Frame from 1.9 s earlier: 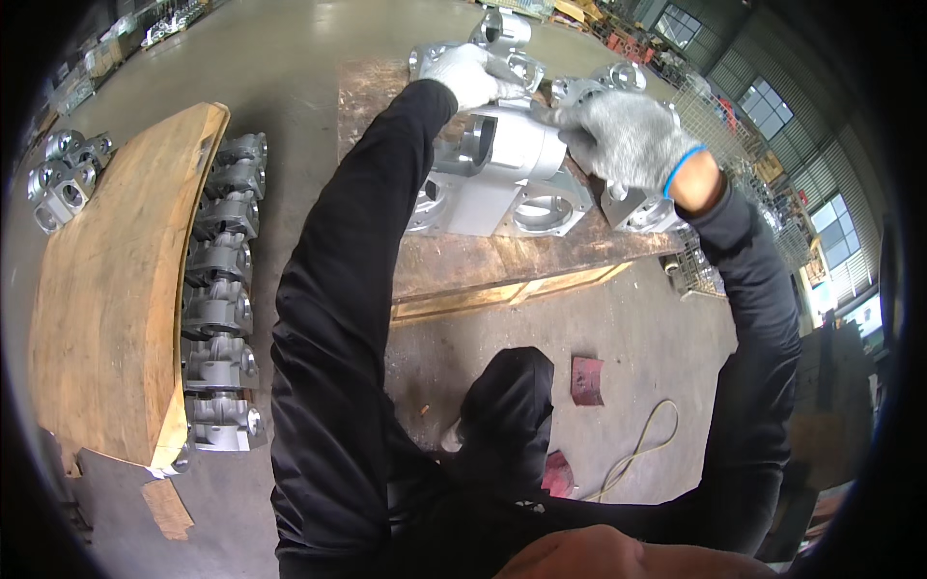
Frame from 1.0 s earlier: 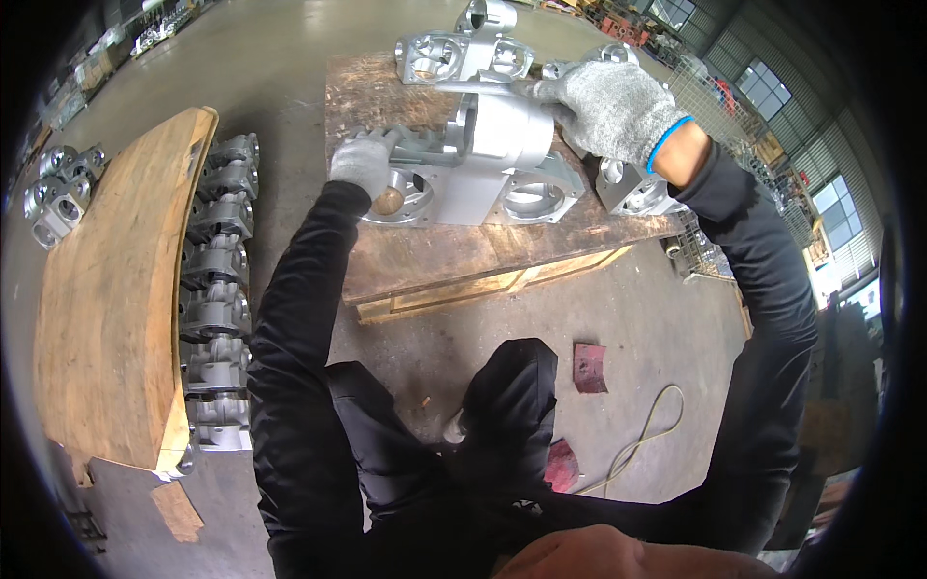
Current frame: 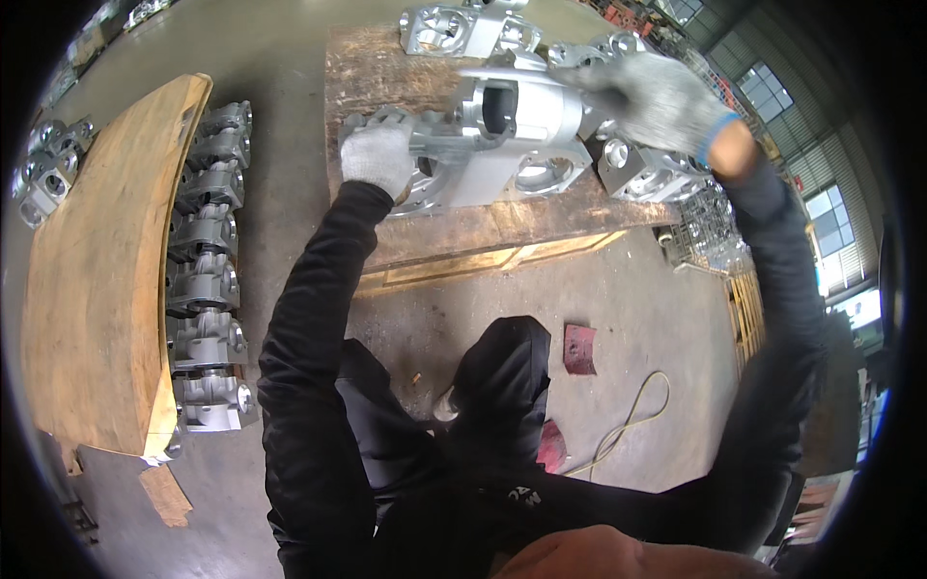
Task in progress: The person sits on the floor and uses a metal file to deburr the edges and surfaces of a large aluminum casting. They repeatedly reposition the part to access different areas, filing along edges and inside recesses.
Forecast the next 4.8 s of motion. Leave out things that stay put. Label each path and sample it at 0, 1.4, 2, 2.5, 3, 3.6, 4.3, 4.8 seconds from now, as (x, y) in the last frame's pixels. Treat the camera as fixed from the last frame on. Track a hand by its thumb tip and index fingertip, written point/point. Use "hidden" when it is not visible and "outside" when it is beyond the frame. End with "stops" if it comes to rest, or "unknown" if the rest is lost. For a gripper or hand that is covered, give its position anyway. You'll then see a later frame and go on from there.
large aluminum casting: (471, 145) (483, 149) (504, 152) (483, 145) (478, 146) (474, 146) (489, 169) (495, 191)
metal hand file: (533, 77) (518, 78) (558, 109) (530, 69) (538, 59) (531, 54) (529, 95) (577, 195)
left hand: (402, 158)/(409, 120) (393, 155)/(405, 123) (506, 69)/(505, 55) (424, 166)/(415, 111) (400, 157)/(413, 132) (408, 161)/(414, 124) (547, 141)/(534, 150) (565, 229)/(551, 226)
right hand: (577, 81)/(562, 79) (562, 85)/(531, 72) (608, 145)/(594, 127) (590, 109)/(569, 89) (577, 80)/(554, 62) (562, 66)/(545, 53) (592, 127)/(577, 110) (630, 208)/(602, 192)

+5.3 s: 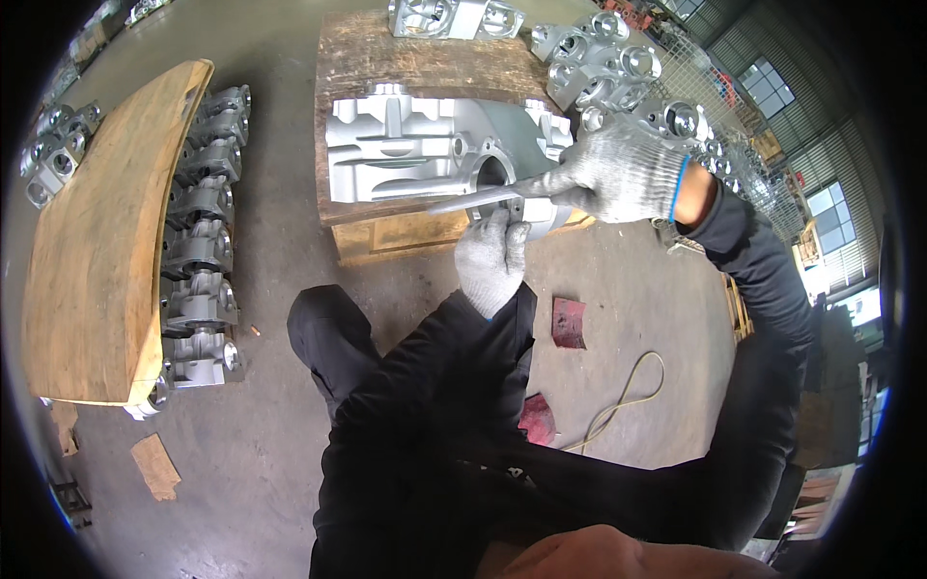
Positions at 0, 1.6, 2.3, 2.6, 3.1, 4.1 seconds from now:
large aluminum casting: (456, 156) (450, 132) (452, 135) (449, 121) (448, 104) (451, 96)
metal hand file: (500, 194) (517, 134) (519, 169) (513, 117) (480, 41) (502, 43)
left hand: (523, 222)/(514, 223) (521, 175)/(513, 177) (521, 180)/(507, 166) (514, 139)/(500, 140) (490, 64)/(483, 74) (483, 30)/(481, 19)
right hand: (573, 194)/(547, 185) (573, 145)/(548, 127) (569, 176)/(537, 162) (566, 131)/(541, 116) (543, 63)/(526, 55) (544, 56)/(525, 48)

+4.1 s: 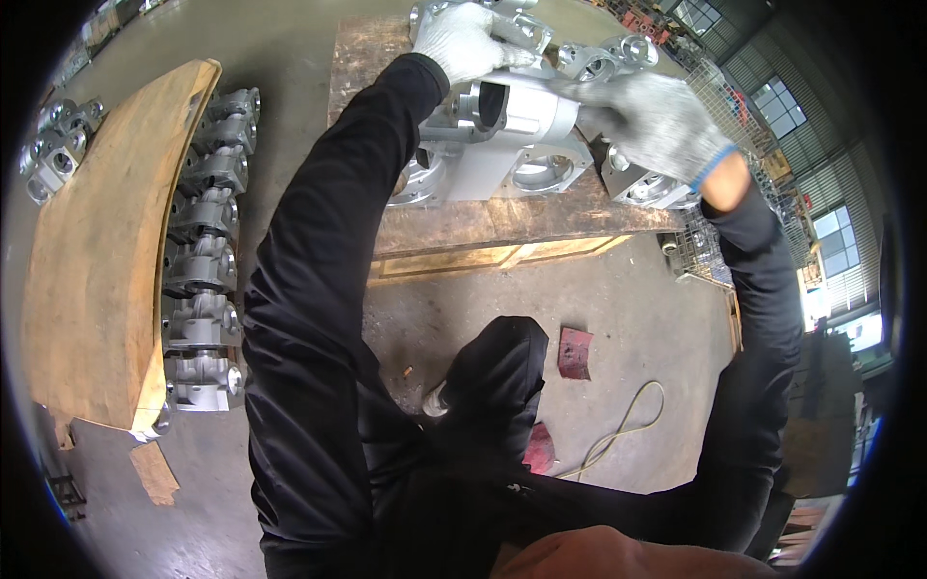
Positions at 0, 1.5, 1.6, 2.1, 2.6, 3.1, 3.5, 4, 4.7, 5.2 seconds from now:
large aluminum casting: (485, 142) (477, 152) (480, 150) (477, 153) (473, 159) (476, 173) (480, 173) (480, 169) stops
metal hand file: (547, 84) (527, 114) (542, 129) (526, 140) (560, 170) (505, 156) (507, 170) (481, 168) (485, 159) (499, 178)
left hand: (523, 61)/(520, 47) (397, 179)/(401, 137) (396, 179)/(401, 139) (399, 180)/(404, 136) (406, 195)/(407, 152) (390, 195)/(395, 157) (382, 194)/(391, 153) (375, 194)/(389, 148) (378, 195)/(391, 151) (383, 193)/(391, 152)
right hand: (594, 106)/(572, 91) (606, 152)/(579, 128) (612, 158)/(584, 136) (594, 179)/(576, 159) (599, 207)/(570, 176) (564, 213)/(544, 183) (548, 212)/(530, 185) (527, 213)/(512, 190) (543, 210)/(521, 184) (513, 216)/(512, 192)

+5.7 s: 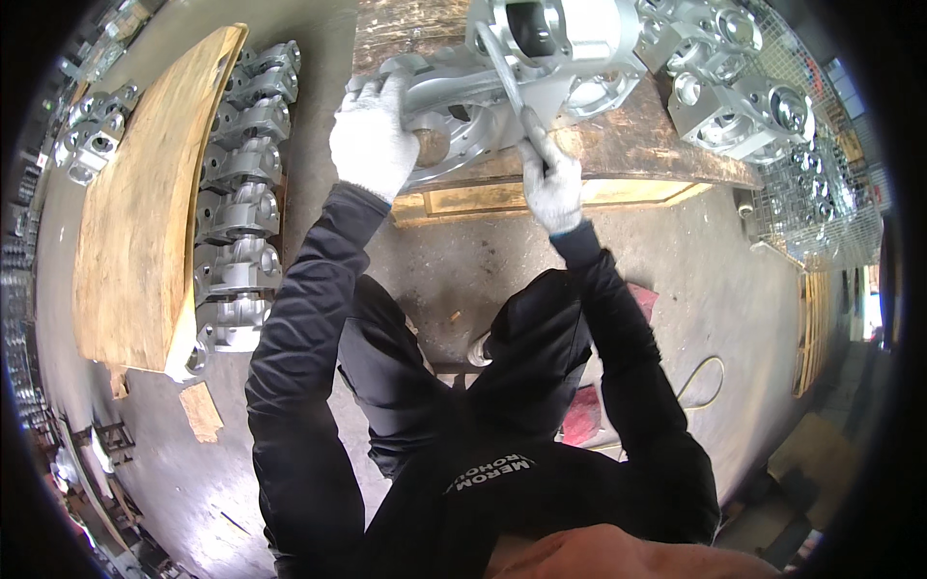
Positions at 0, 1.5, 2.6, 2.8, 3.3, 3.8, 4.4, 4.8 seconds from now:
large aluminum casting: (504, 87) (495, 76) (489, 81) (488, 80) (488, 83) (475, 84) (487, 87) (490, 83)
metal hand file: (511, 90) (489, 67) (423, 120) (422, 122) (356, 125) (450, 116) (568, 109) (554, 112)
left hand: (393, 118)/(403, 70) (415, 157)/(378, 127) (416, 158)/(383, 129) (420, 155)/(388, 134) (421, 157)/(388, 131) (423, 177)/(383, 163) (539, 74)/(549, 102) (527, 69)/(546, 95)
right hand: (527, 155)/(527, 128) (510, 146)/(514, 114) (453, 168)/(443, 130) (450, 171)/(441, 135) (410, 183)/(392, 148) (482, 176)/(480, 140) (591, 145)/(588, 128) (587, 140)/(575, 119)

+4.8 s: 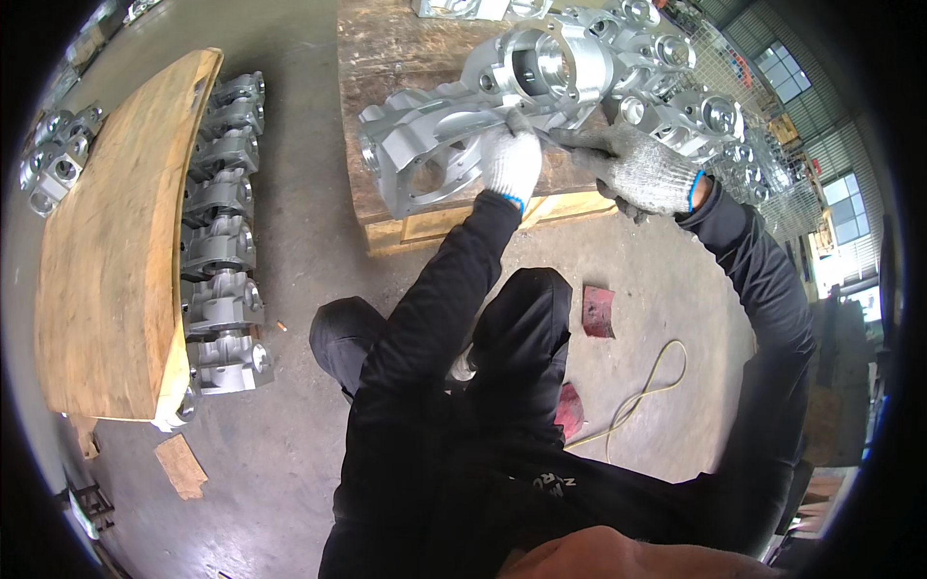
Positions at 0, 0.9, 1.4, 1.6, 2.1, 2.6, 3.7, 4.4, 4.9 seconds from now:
metal hand file: (553, 140) (557, 140) (565, 139) (572, 143) (559, 135) (490, 113) (437, 95) (384, 105) (370, 111)
left hand: (517, 104)/(527, 125) (521, 108)/(537, 134) (516, 107)/(542, 134) (517, 107)/(542, 138) (514, 100)/(527, 126) (448, 182)/(441, 182) (416, 198)/(375, 168) stops
right hand: (582, 160)/(566, 145) (582, 163)/(582, 155) (603, 166)/(581, 128) (609, 175)/(597, 151) (605, 171)/(586, 146) (511, 101)/(507, 96) (470, 99)/(464, 96) (390, 101)/(412, 106) (404, 108)/(392, 105)

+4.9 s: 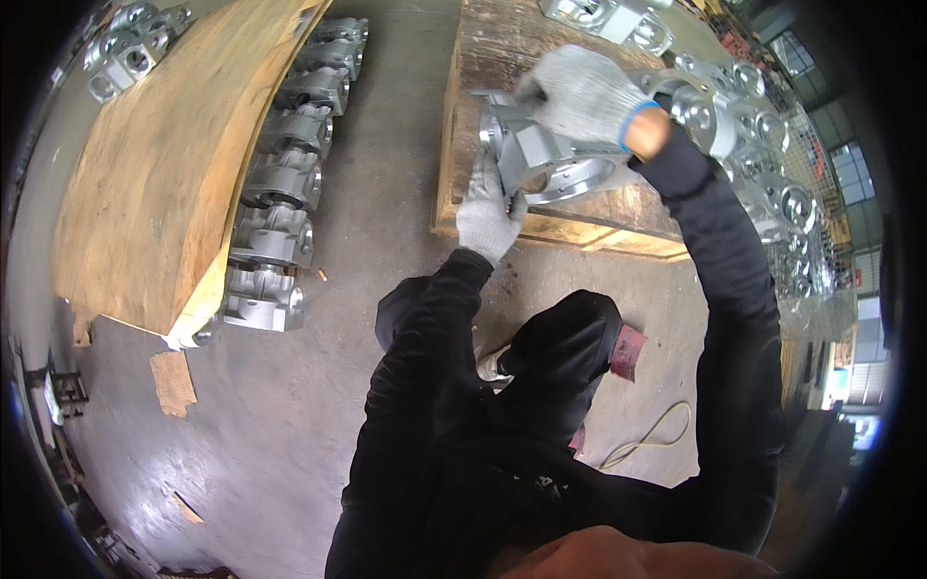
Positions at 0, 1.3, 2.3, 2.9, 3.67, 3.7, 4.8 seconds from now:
large aluminum casting: (594, 140) (595, 134) (595, 136) (594, 132) (591, 127) (593, 125) (574, 126)
metal hand file: (504, 96) (485, 93) (487, 103) (489, 108) (498, 147) (493, 147) (555, 249)
left hand: (515, 194)/(483, 152) (509, 179)/(475, 138) (507, 178)/(476, 140) (507, 174)/(475, 135) (502, 172)/(481, 151) (502, 172)/(479, 151) (510, 204)/(505, 204)
right hand: (541, 105)/(526, 98) (550, 105)/(528, 97) (559, 107)/(538, 97) (560, 124)/(542, 124) (565, 183)/(543, 174) (557, 184)/(536, 174) (561, 261)/(543, 252)

